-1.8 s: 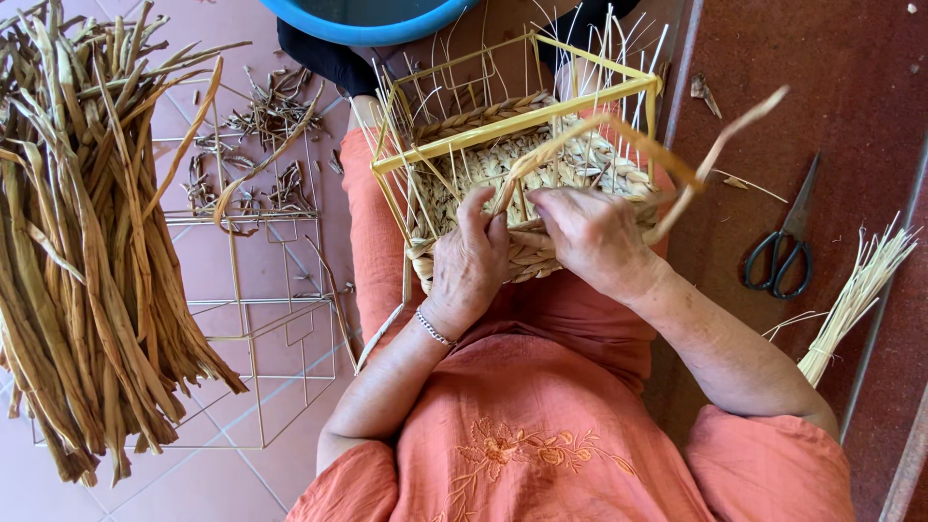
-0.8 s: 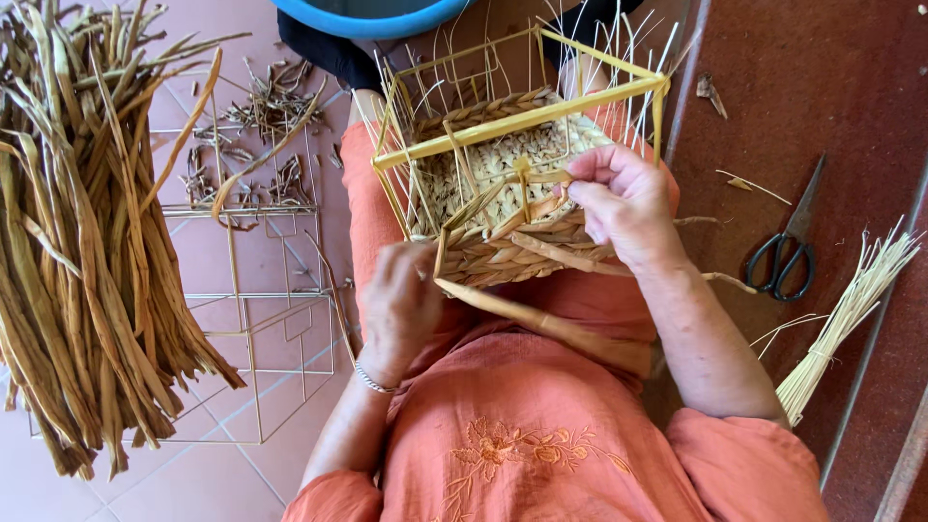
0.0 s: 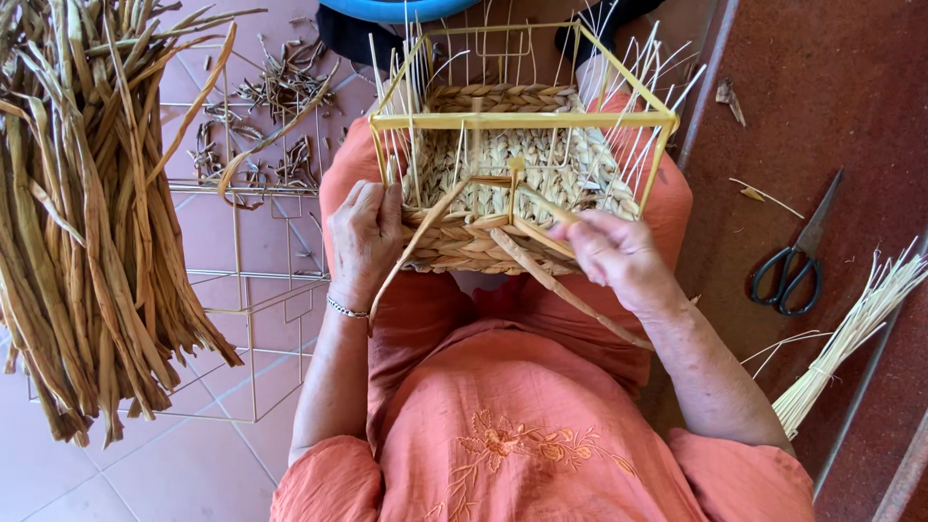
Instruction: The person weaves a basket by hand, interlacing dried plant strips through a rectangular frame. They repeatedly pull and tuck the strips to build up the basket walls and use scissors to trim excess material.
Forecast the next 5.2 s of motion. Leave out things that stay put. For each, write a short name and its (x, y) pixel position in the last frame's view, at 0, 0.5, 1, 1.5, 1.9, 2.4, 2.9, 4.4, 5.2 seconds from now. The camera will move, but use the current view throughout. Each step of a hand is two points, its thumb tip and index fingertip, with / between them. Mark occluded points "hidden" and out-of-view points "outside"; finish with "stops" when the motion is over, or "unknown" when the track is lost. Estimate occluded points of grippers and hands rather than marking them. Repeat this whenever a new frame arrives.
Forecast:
long golden dried strip: (428, 225) (581, 189) (723, 215) (662, 198) (667, 180) (646, 222) (683, 230) (630, 234) hidden
thin tan dried strip: (566, 294) (566, 294) (566, 294) (566, 294) (566, 294) (697, 308) (756, 274) (744, 242) (790, 276)
left hand: (397, 186)/(384, 208) (394, 188)/(385, 206) (412, 207)/(400, 188) (525, 197)/(516, 195) (523, 204)/(525, 180) (522, 230)/(526, 223) (537, 257)/(531, 228) (539, 213)/(563, 190) (543, 246)/(556, 227)
right hand: (581, 236)/(563, 241) (714, 223)/(681, 239) (699, 240)/(691, 228) (558, 225)/(556, 201) (539, 224)/(549, 217) (540, 252)/(549, 234) (552, 221)/(560, 218) (584, 257)/(600, 248) (580, 223)/(612, 214)

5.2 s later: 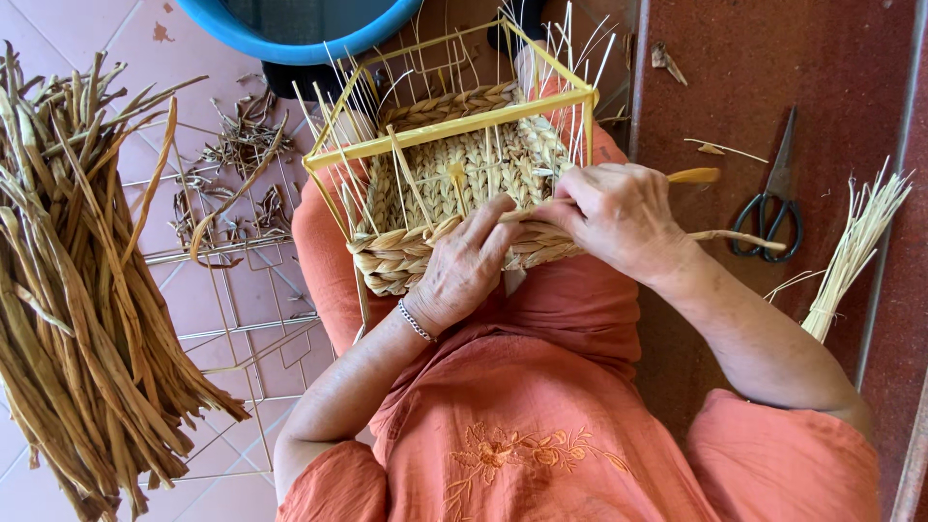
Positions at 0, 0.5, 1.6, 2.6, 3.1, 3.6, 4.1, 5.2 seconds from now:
thin tan dried strip: (710, 235) hidden (737, 267) (620, 199) (623, 208) (667, 249) stops
straight tapered dried strip: hidden hidden (601, 207) (321, 313) (321, 313) (277, 286) (486, 290) (743, 116)
left hand: (506, 244)/(512, 224) (515, 224)/(498, 188) (392, 324)/(393, 312) (350, 360)/(358, 362) (367, 373)/(350, 369) (327, 348)/(319, 343) (426, 386)/(401, 347) (515, 257)/(515, 251)
right hand: (538, 217)/(568, 202) (585, 203)/(617, 210) (606, 200)/(588, 206) (606, 192)/(600, 190) (539, 208)/(539, 199) (398, 316)/(386, 310) (483, 379)/(468, 348) (525, 220)/(563, 214)

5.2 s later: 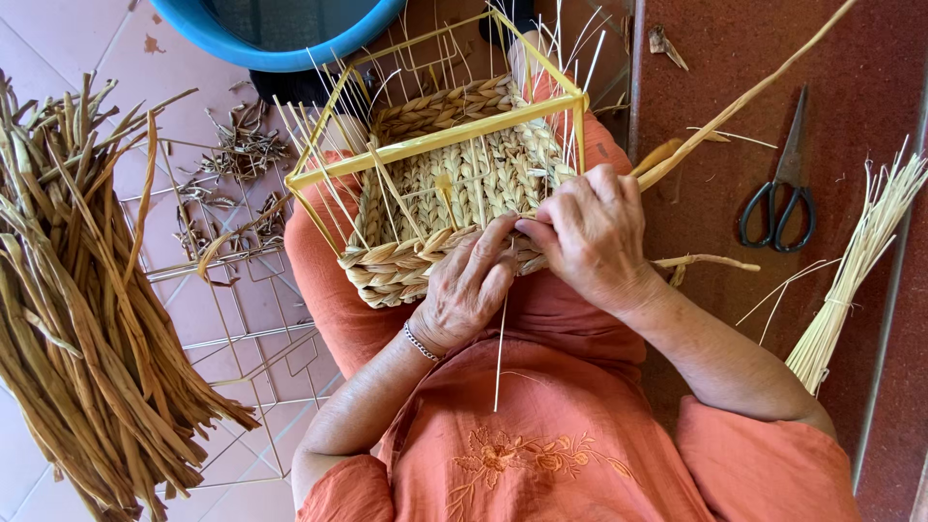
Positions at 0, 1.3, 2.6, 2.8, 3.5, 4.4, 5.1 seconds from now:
woven basket with yellow rectangular frame: (442, 177) (434, 187) (429, 188) (428, 186) (427, 189) (479, 151) (478, 158)
straight tapered dried strip: (732, 110) (704, 219) (583, 225) (616, 218) (807, 194) (608, 184) (597, 194)
curved orange dried strip: (145, 200) (145, 200) (145, 200) (145, 200) (145, 200) (145, 200) (203, 259)
left hand: (505, 263)/(503, 257) (530, 257)/(536, 226) (521, 219)/(498, 171) (515, 223)/(536, 201) (545, 249)/(542, 202) (205, 346)/(189, 348) (172, 339)/(164, 338)
right hand: (513, 226)/(550, 219) (545, 218)/(554, 209) (574, 261)/(600, 230) (578, 276)/(599, 245) (619, 228)/(626, 223) (645, 207)/(641, 199) (615, 216)/(621, 209)

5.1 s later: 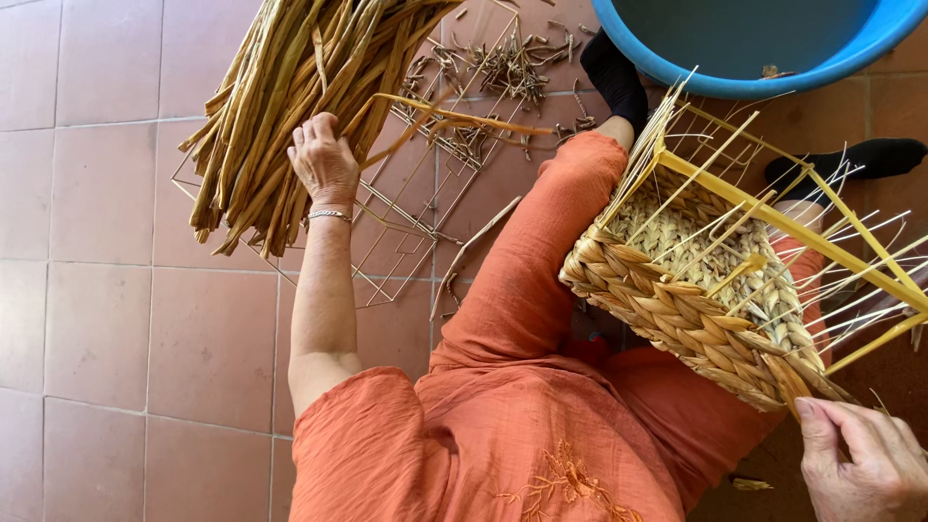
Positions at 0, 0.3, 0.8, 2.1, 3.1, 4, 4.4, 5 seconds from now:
woven basket with yellow rectangular frame: (725, 258) (731, 244) (778, 271) (783, 265) (740, 256) (711, 262) (703, 257) (705, 252)
straight tapered dried strip: (819, 384) (825, 382) (887, 473) outside outside (923, 298) (781, 263) (808, 397)
bent yellowish dried strip: (380, 152) (408, 129) (593, 320) outside outside (912, 485) stops
curved orange dried strip: (464, 116) (486, 105) stops
left hand: (340, 134)/(337, 127) (379, 151)/(373, 147) (660, 412)/(720, 408) (750, 343)/(773, 339) (743, 328)/(770, 286) (741, 334)/(755, 323) (738, 339)/(759, 330) (774, 351)/(735, 342)
right hand: (810, 410)/(817, 409) (812, 406)/(824, 411) (731, 435)/(705, 371) (813, 383)/(843, 399) (755, 401)/(800, 412) (804, 344)/(805, 324) (792, 343)/(781, 318) (890, 405)/(849, 399)

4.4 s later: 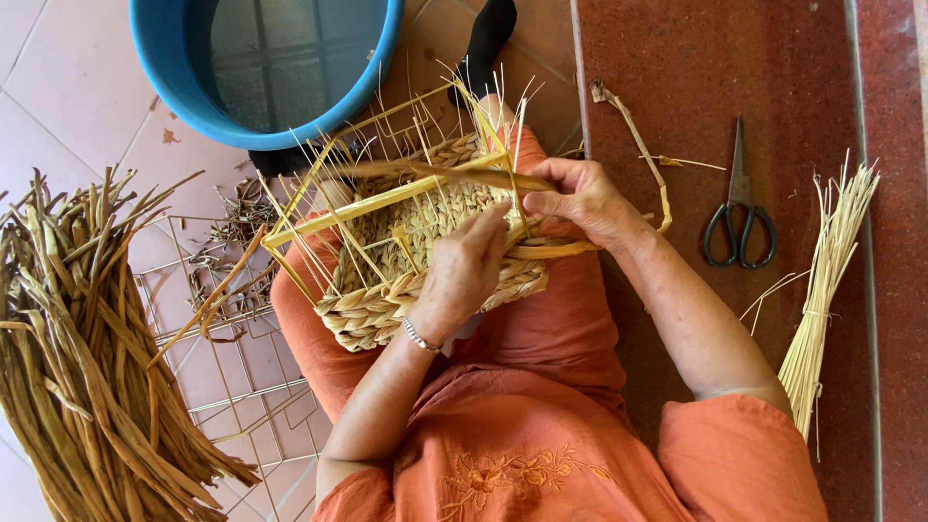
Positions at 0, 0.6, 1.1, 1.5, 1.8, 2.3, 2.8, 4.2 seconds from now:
straight tapered dried strip: (442, 174) (593, 207) (703, 258) (348, 313) (349, 306) (469, 352) (523, 358) (523, 358)
bent yellowish dried strip: (664, 210) (664, 210) (658, 230) (654, 244) (693, 262) (711, 205) (594, 76) (343, 306)
left hand: (500, 233)/(507, 211) (533, 210)/(512, 231) (543, 241)/(519, 198) (474, 238)/(496, 238) (469, 234)/(496, 235) (509, 263)/(511, 270) (501, 274)/(514, 233) (246, 332)/(275, 327)
right hand: (528, 197)/(517, 184) (652, 144)/(624, 173) (562, 229)/(563, 197) (536, 261)/(538, 239) (535, 225)/(529, 215) (542, 191)/(534, 201) (531, 194)/(530, 187) (514, 200)/(522, 189)

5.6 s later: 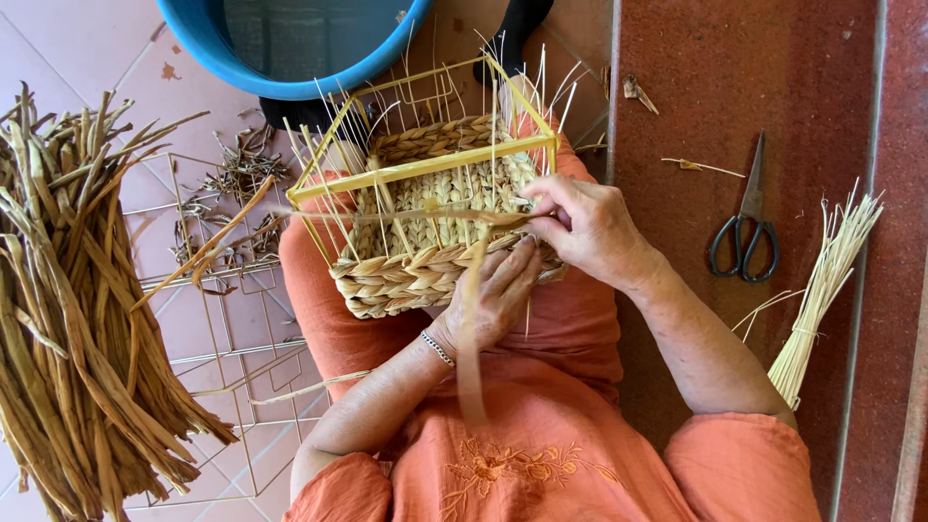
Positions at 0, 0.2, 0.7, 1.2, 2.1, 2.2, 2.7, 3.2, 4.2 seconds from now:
woven basket with yellow rectangular frame: (435, 196) (438, 195) (442, 194) (445, 189) (449, 195) (449, 195) (449, 190) (454, 188) (451, 196)
bent yellowish dried strip: (355, 377) (357, 377) (473, 311) (395, 335) (429, 284) (420, 259) (367, 313) (356, 276) (371, 322)
left hand: (523, 269)/(542, 248) (508, 266)/(519, 231) (449, 278)/(451, 256) (490, 275)/(498, 253) (488, 223)/(492, 220) (456, 232)/(491, 238) (439, 260)/(438, 236) (460, 301)/(440, 267) (491, 243)/(483, 239)
right hand: (529, 222)/(529, 210) (532, 226)/(527, 218) (530, 211)/(540, 213) (538, 242)/(523, 220) (531, 234)/(522, 216) (521, 229)/(515, 213) (508, 236)/(518, 234) (501, 217)/(506, 208) (506, 245)/(503, 233)

